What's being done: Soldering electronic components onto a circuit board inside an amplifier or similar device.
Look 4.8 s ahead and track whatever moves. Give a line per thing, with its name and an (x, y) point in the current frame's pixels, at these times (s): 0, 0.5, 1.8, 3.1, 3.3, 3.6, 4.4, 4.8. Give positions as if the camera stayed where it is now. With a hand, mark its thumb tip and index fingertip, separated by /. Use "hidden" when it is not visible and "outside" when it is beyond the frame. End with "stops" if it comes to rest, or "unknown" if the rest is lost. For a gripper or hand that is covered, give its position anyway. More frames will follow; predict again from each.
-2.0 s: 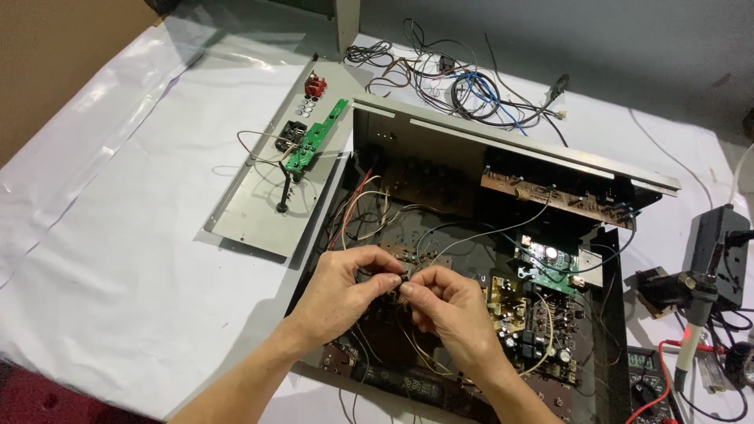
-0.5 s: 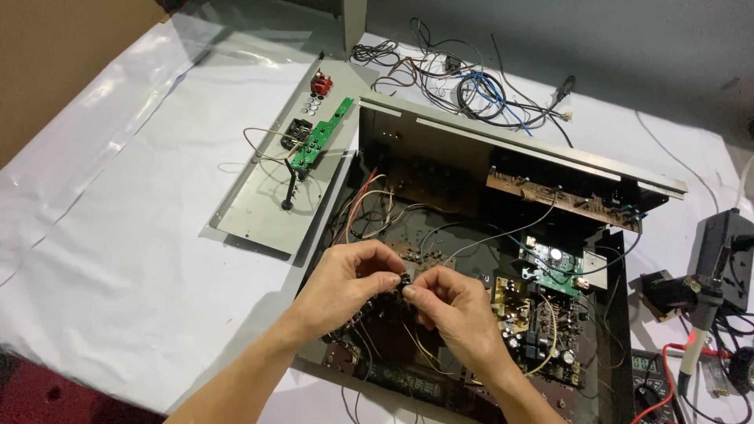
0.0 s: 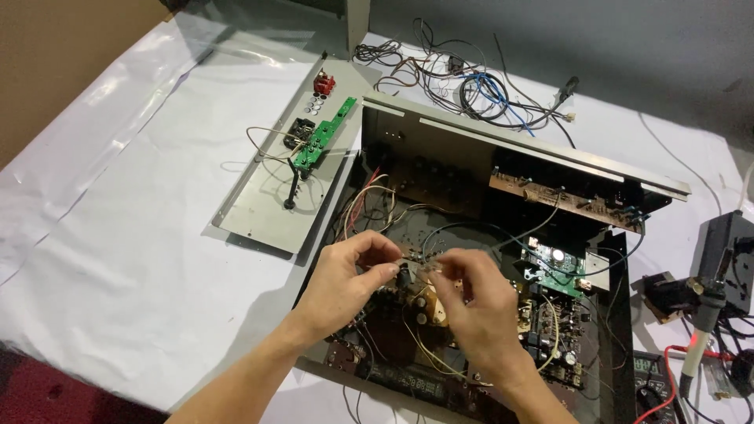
cream wire: (346, 218) (354, 222) (360, 231) (357, 226) stops
left hand: (398, 268)/(400, 261) (406, 277)/(410, 267) (399, 286)/(415, 274) (407, 283)/(409, 266) (411, 284)/(411, 267) (409, 283)/(411, 271) (407, 282)/(408, 278) (406, 280)/(408, 277)
right hand: (430, 277)/(437, 262) (410, 287)/(413, 283) (414, 287)/(415, 289) (412, 287)/(413, 271) (415, 289)/(412, 272) (415, 286)/(414, 277) (414, 287)/(412, 273) (414, 285)/(417, 282)

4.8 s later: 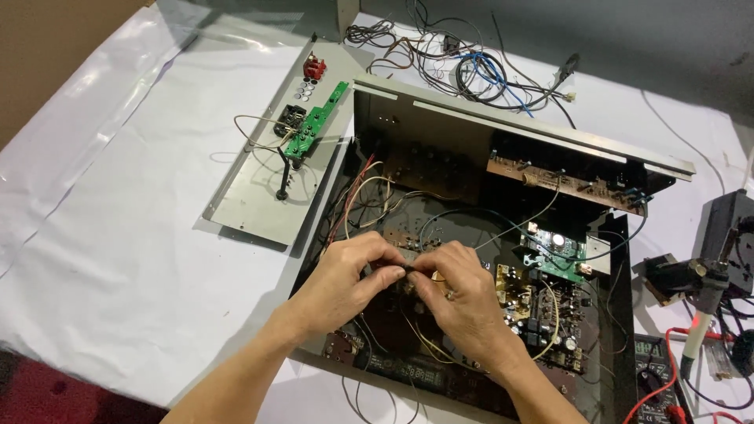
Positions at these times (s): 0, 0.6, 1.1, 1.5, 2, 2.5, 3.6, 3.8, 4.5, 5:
thin grey wire: (490, 240) (496, 251) (493, 248) (490, 244) (490, 242) (490, 243) (491, 243) (491, 242) (498, 218) (498, 218)
cream wire: (346, 217) (348, 213) (350, 213) (347, 216) (345, 220) (346, 217) (354, 210) (355, 210) (361, 172) (357, 178)
left hand: (402, 271)/(404, 268) (401, 265)/(399, 262) (402, 268)/(405, 263) (402, 270)/(405, 266) (399, 264)/(404, 265) (402, 271)/(405, 265) (398, 270)/(403, 267) (396, 270)/(404, 268) (371, 223)/(371, 219) (368, 236)/(374, 226)
right hand: (410, 276)/(413, 273) (410, 271)/(413, 270) (413, 272)/(414, 264) (411, 275)/(411, 259) (410, 275)/(410, 270) (412, 276)/(409, 269) (412, 273)/(404, 267) (411, 273)/(407, 279) (512, 264)/(510, 260) (535, 274)/(533, 268)

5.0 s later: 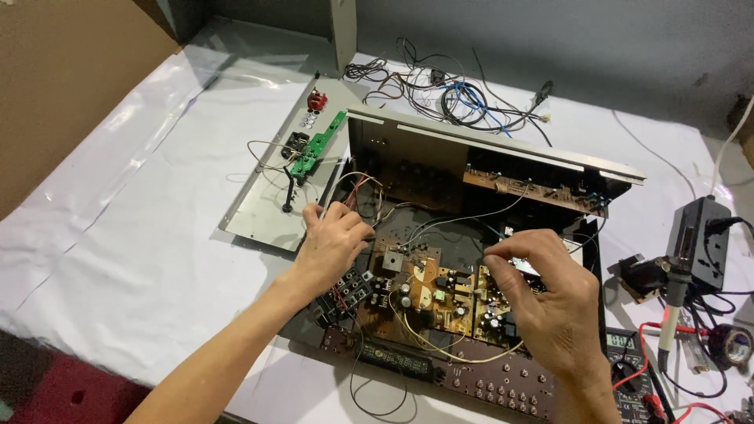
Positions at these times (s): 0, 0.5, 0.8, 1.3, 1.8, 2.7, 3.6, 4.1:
thin grey wire: (464, 218) (464, 218) (490, 245) (481, 245) (481, 243) (483, 243) (479, 231) (480, 230)
cream wire: (352, 192) (356, 199) (360, 218) (358, 218) (360, 219) (358, 219) (346, 204) (347, 200)
left hand: (363, 244)/(368, 234) (400, 253)/(397, 250) (411, 276)/(408, 268) (400, 276)/(402, 271) (402, 276)/(399, 273) (400, 276)/(395, 278) (379, 253)/(377, 249) (336, 261)/(368, 243)
right hand: (491, 259)/(491, 255) (441, 268)/(440, 245) (424, 277)/(415, 260) (413, 280)/(411, 277) (412, 280)/(411, 279) (417, 279)/(417, 280) (434, 264)/(430, 254) (471, 256)/(466, 250)

